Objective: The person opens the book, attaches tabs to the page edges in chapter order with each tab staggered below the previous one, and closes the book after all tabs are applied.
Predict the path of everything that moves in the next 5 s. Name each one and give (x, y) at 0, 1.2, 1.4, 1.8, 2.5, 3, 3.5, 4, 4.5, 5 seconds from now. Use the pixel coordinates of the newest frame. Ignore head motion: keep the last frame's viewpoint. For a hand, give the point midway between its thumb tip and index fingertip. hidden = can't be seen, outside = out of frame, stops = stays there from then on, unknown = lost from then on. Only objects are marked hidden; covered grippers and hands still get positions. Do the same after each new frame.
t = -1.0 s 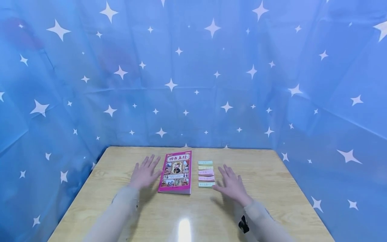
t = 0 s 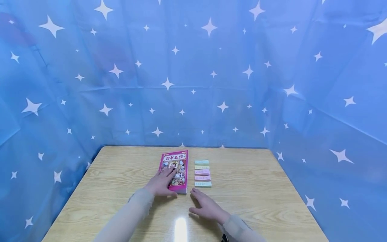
left hand: (182, 182) (183, 182) (182, 182) (182, 182) (176, 175) (175, 175) (181, 179) (181, 178) (178, 174) (166, 170)
right hand: (194, 200) (192, 202) (191, 201) (190, 200) (190, 201) (190, 201) (190, 202) (191, 201) (184, 198) (184, 199)

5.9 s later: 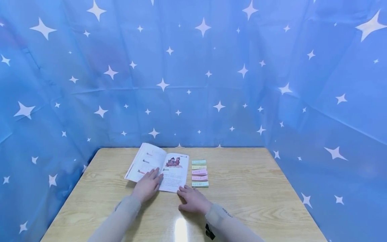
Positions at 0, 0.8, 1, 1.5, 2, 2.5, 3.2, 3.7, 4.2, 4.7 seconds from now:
left hand: (165, 180) (171, 180) (172, 182) (171, 181) (169, 179) (169, 180) (169, 180) (167, 181) (161, 174) (157, 168)

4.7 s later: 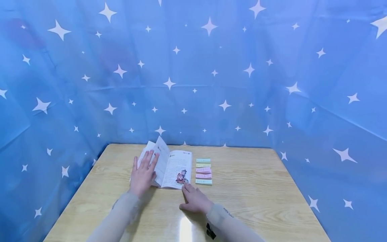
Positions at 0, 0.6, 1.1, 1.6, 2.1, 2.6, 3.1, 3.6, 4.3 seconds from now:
left hand: (161, 164) (168, 173) (171, 173) (171, 173) (171, 173) (158, 170) (160, 171) (160, 171) (161, 173)
right hand: (185, 198) (186, 199) (186, 197) (181, 196) (174, 192) (173, 193) (166, 181) (166, 179) (166, 184)

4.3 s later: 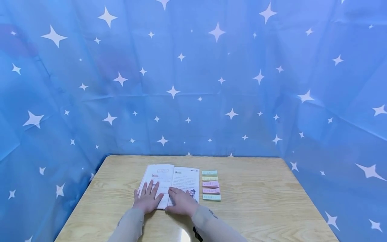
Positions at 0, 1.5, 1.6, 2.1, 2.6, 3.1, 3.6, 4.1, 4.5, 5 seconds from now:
right hand: (171, 199) (171, 189) (170, 187) (172, 178) (174, 173) (171, 181) (168, 192) (168, 200) (167, 205) (167, 218)

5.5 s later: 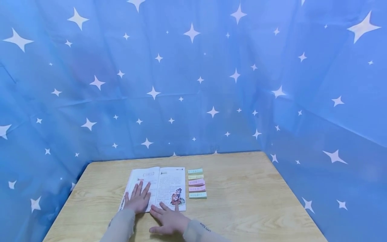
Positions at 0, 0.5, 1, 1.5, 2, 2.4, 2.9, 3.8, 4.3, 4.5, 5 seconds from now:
left hand: (154, 188) (154, 187) (163, 185) (174, 190) stops

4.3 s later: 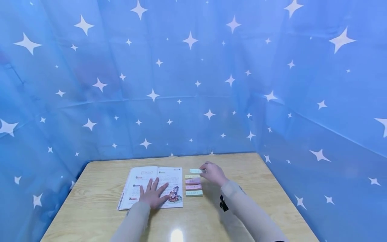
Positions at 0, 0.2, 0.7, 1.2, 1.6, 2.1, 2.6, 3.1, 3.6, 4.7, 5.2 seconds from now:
green sticky tab pad: (197, 171) (197, 172) (195, 172) (192, 174) (189, 176) (189, 178) (191, 178) (191, 180) (192, 181) (198, 202) (197, 204)
left hand: (173, 190) (173, 190) (174, 180) (187, 175) (191, 178) (191, 180) (191, 181) (192, 181) (193, 183) (197, 203) (198, 207)
right hand: (205, 173) (204, 175) (203, 174) (200, 176) (197, 177) (197, 180) (199, 180) (201, 177) (203, 179) (207, 176) (205, 175)

